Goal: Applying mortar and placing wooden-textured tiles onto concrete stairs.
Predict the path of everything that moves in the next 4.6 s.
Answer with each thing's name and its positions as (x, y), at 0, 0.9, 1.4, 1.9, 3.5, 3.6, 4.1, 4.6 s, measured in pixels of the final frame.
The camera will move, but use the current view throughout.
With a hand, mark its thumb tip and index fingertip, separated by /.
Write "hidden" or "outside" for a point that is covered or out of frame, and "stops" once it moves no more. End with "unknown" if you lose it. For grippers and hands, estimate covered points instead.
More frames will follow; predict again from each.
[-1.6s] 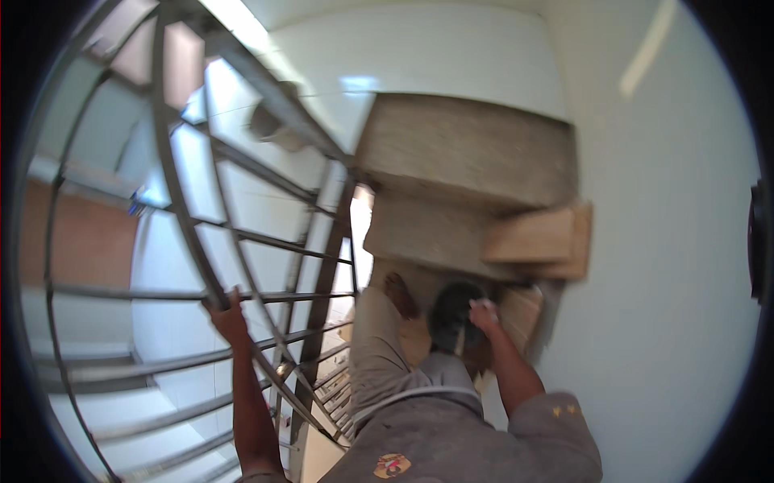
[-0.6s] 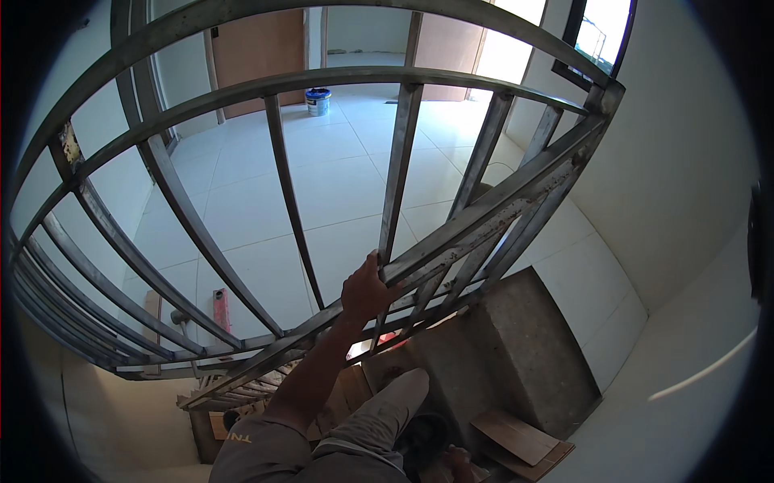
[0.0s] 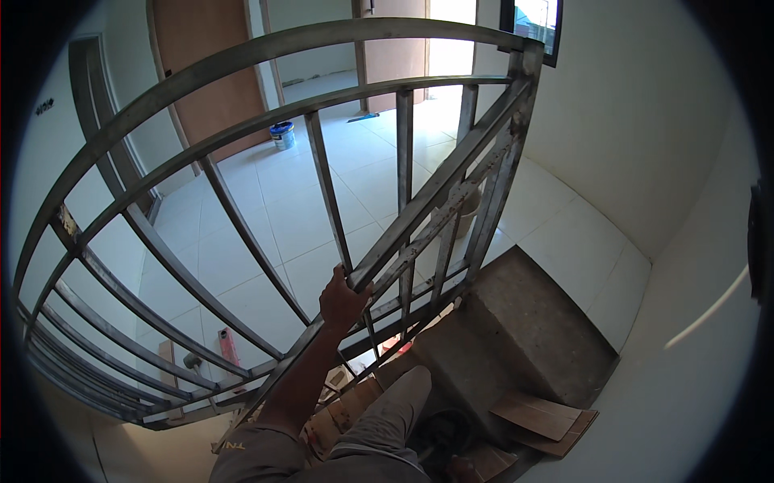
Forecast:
left hand: (373, 287)/(345, 269) (373, 287)/(344, 268) (369, 286)/(342, 268) (368, 291)/(345, 269) (374, 295)/(358, 288) stops
right hand: (443, 463)/(447, 463) (461, 452)/(459, 453) (441, 429)/(441, 428) (442, 399)/(445, 398) (467, 412)/(470, 414) (468, 422)/(469, 426) stops

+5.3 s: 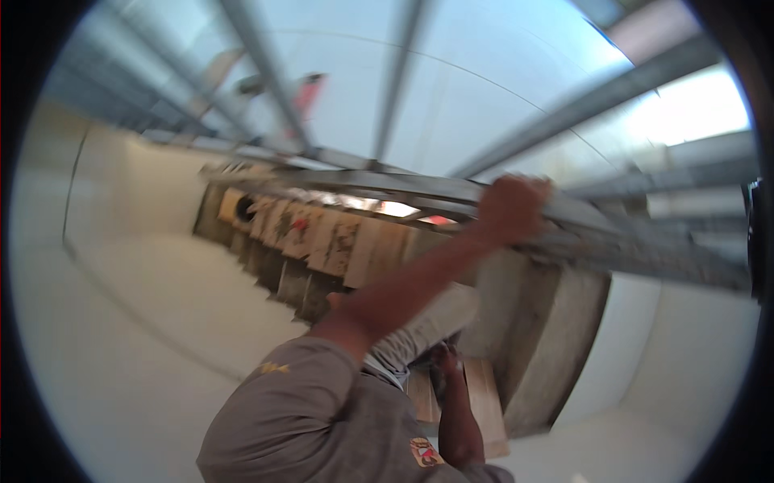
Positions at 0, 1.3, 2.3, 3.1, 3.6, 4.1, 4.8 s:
left hand: (550, 228)/(530, 195) (529, 208)/(518, 184) (530, 194)/(510, 174) (528, 188)/(511, 164) (527, 185)/(508, 161) (527, 185)/(507, 164) (528, 190)/(509, 173)
right hand: (439, 342)/(435, 344) (421, 347)/(415, 350) (398, 356)/(391, 360) (397, 356)/(389, 360) (409, 364)/(400, 367) (401, 363)/(390, 366) (398, 361)/(391, 363)

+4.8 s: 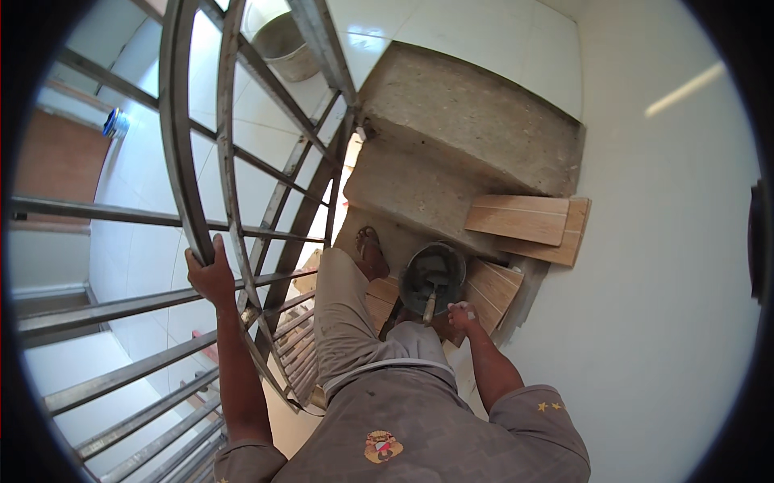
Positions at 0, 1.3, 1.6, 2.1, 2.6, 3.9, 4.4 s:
right hand: (448, 304)/(450, 311) (438, 313)/(442, 317) (441, 304)/(445, 309) (443, 301)/(447, 308) (445, 296)/(448, 302) (443, 315)/(445, 319) (432, 337)/(432, 339)

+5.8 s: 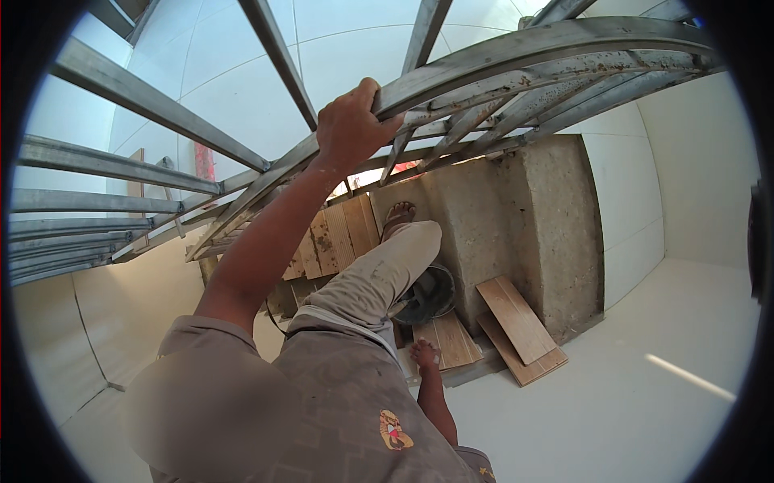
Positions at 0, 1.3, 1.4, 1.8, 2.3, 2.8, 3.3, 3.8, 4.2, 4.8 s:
left hand: (401, 115)/(374, 101) (403, 116)/(375, 101) (403, 117)/(374, 102) (404, 126)/(376, 108) (406, 126)/(378, 109) (405, 133)/(379, 110) (404, 141)/(383, 107) (409, 135)/(383, 109) (395, 117)/(370, 99) (391, 113)/(364, 101)
right hand: (420, 337)/(419, 340) (426, 342)/(424, 345) (426, 343)/(425, 346) (430, 346)/(429, 349) (432, 335)/(433, 336) (447, 335)/(447, 337) (446, 333)/(447, 335) (450, 316)/(450, 318) (440, 315)/(437, 320) (429, 333)/(425, 337)

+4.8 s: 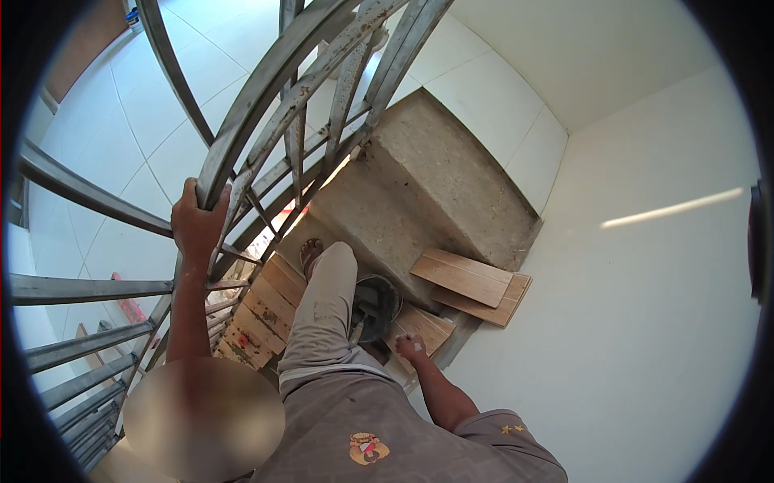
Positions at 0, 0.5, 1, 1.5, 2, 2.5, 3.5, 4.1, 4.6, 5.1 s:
left hand: (228, 187)/(205, 191) (233, 184)/(207, 189) (238, 187)/(211, 190) (234, 191)/(208, 194) (239, 182)/(223, 174) (240, 172)/(228, 166) (233, 185)/(213, 183) (239, 178)/(214, 177) stops
right hand: (397, 337)/(397, 342) (407, 346)/(407, 349) (402, 340)/(402, 344) (404, 359)/(405, 358) (422, 281)/(420, 279) (396, 285)/(397, 287) (402, 308)/(405, 309) (400, 301)/(402, 305) stops

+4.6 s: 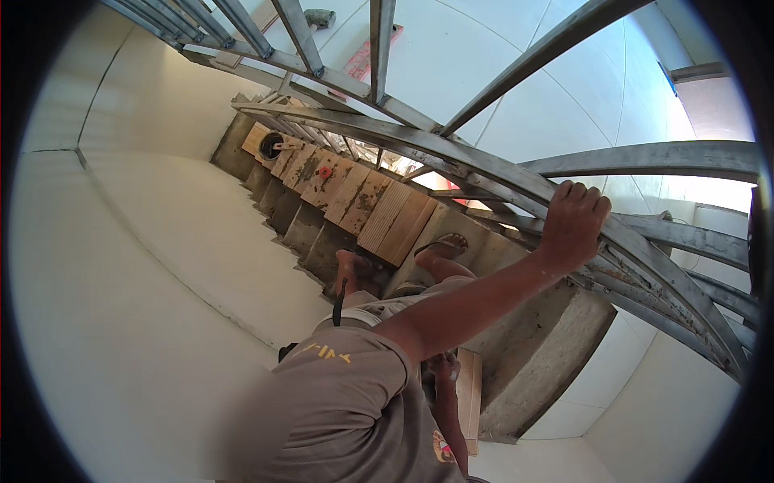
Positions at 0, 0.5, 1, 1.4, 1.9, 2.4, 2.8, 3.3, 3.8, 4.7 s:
left hand: (591, 232)/(596, 213) (594, 231)/(598, 211) (591, 230)/(596, 211) (577, 227)/(577, 201) (572, 215)/(570, 193) (574, 212)/(570, 188) (575, 208)/(570, 184) (575, 210)/(571, 185) (574, 206)/(566, 181) (570, 201)/(567, 174)
right hand: (437, 350)/(434, 353) (442, 349)/(438, 354) (431, 352)/(426, 354) (422, 354)/(418, 356) (382, 360)/(377, 361) (381, 350)/(377, 349) (376, 346)/(371, 346) (380, 356)/(375, 356) (378, 347)/(375, 347) (343, 348)/(340, 347)

